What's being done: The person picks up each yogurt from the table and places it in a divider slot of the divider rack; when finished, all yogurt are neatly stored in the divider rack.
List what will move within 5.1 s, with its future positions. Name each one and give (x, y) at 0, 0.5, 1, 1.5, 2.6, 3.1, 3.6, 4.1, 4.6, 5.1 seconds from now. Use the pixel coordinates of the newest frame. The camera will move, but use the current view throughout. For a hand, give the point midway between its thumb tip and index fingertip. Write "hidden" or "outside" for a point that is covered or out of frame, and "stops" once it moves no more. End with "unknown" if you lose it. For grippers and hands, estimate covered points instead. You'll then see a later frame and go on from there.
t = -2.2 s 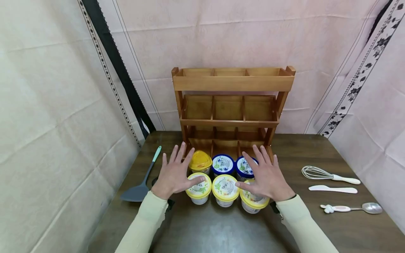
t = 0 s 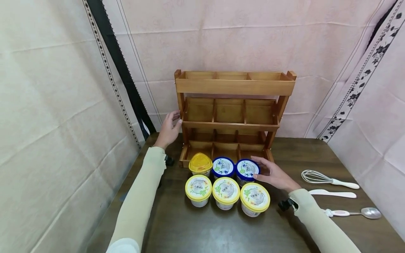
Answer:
blue-lidded yogurt cup: (247, 171) (247, 170) (248, 170) (250, 168) (257, 150) (255, 153) stops
right hand: (251, 167) (249, 168) (250, 168) (253, 165) (261, 146) (258, 150) (256, 152) (258, 151) (259, 152) (255, 169)

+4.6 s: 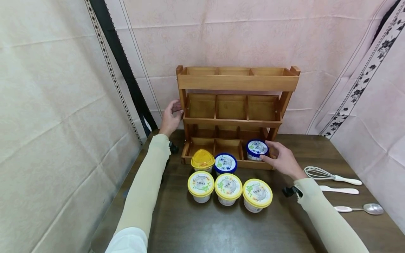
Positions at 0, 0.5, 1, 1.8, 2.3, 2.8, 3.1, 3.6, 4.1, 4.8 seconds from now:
yellow-rimmed yogurt cup: (257, 195) (257, 195) (257, 195) (257, 193) (259, 184) (257, 169) (254, 163) (248, 152) (242, 142) (231, 140)
right hand: (261, 149) (257, 165) (258, 179) (260, 189) (262, 180) (260, 165) (257, 159) (251, 149) (244, 138) (232, 138)

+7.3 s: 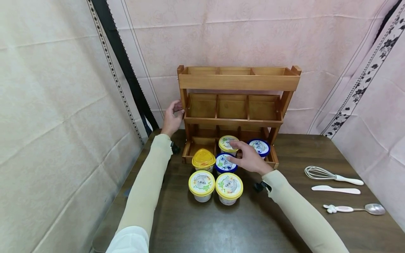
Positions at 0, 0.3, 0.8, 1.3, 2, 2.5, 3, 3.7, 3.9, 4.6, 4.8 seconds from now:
blue-lidded yogurt cup: (226, 164) (226, 164) (226, 164) (227, 163) (229, 156) (226, 149) (220, 139) (209, 137) (207, 138) (202, 140) (201, 141)
right hand: (227, 151) (228, 159) (228, 163) (229, 162) (233, 154) (230, 146) (223, 136) (212, 135) (210, 136) (204, 139) (204, 140)

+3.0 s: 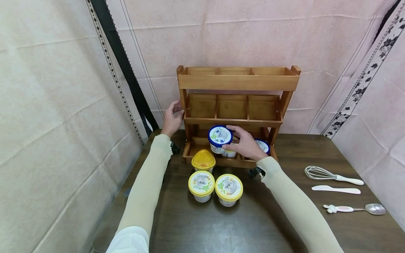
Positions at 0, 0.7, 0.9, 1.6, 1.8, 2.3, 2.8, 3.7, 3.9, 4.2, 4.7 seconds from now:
blue-lidded yogurt cup: (220, 139) (209, 137) (207, 138) (201, 141) stops
right hand: (223, 136) (212, 136) (210, 136) (204, 140) (204, 140) (203, 141) (204, 138) (213, 137) (216, 139) (222, 146) (231, 161)

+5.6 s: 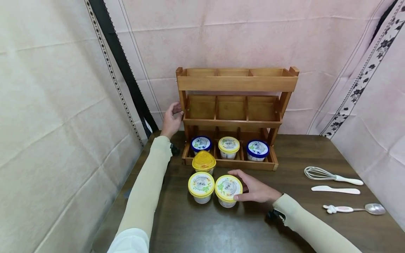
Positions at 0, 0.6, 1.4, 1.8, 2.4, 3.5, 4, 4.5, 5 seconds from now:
yellow-rimmed yogurt cup: (228, 190) (228, 190) (235, 179) (239, 162) (248, 140) (268, 105) (268, 108) stops
right hand: (229, 184) (228, 188) (237, 176) (242, 159) (252, 137) (271, 102) (270, 107) (272, 110) (277, 113)

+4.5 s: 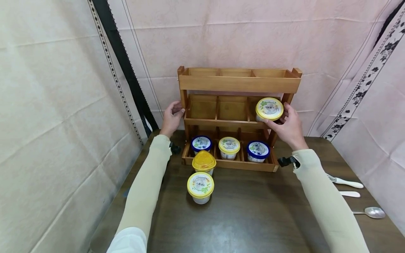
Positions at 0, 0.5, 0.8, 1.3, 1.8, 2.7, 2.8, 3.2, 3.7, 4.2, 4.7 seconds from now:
yogurt cup with yellow domed lid: (204, 162) (204, 162) (204, 162) (204, 162) (204, 162) (204, 162) (204, 162) (204, 162) (205, 160) (211, 150) (219, 133)
right hand: (274, 111) (279, 114) (275, 119) (254, 133) (232, 146) (209, 157) (207, 159) (205, 161) (206, 159) (212, 147) (221, 129)

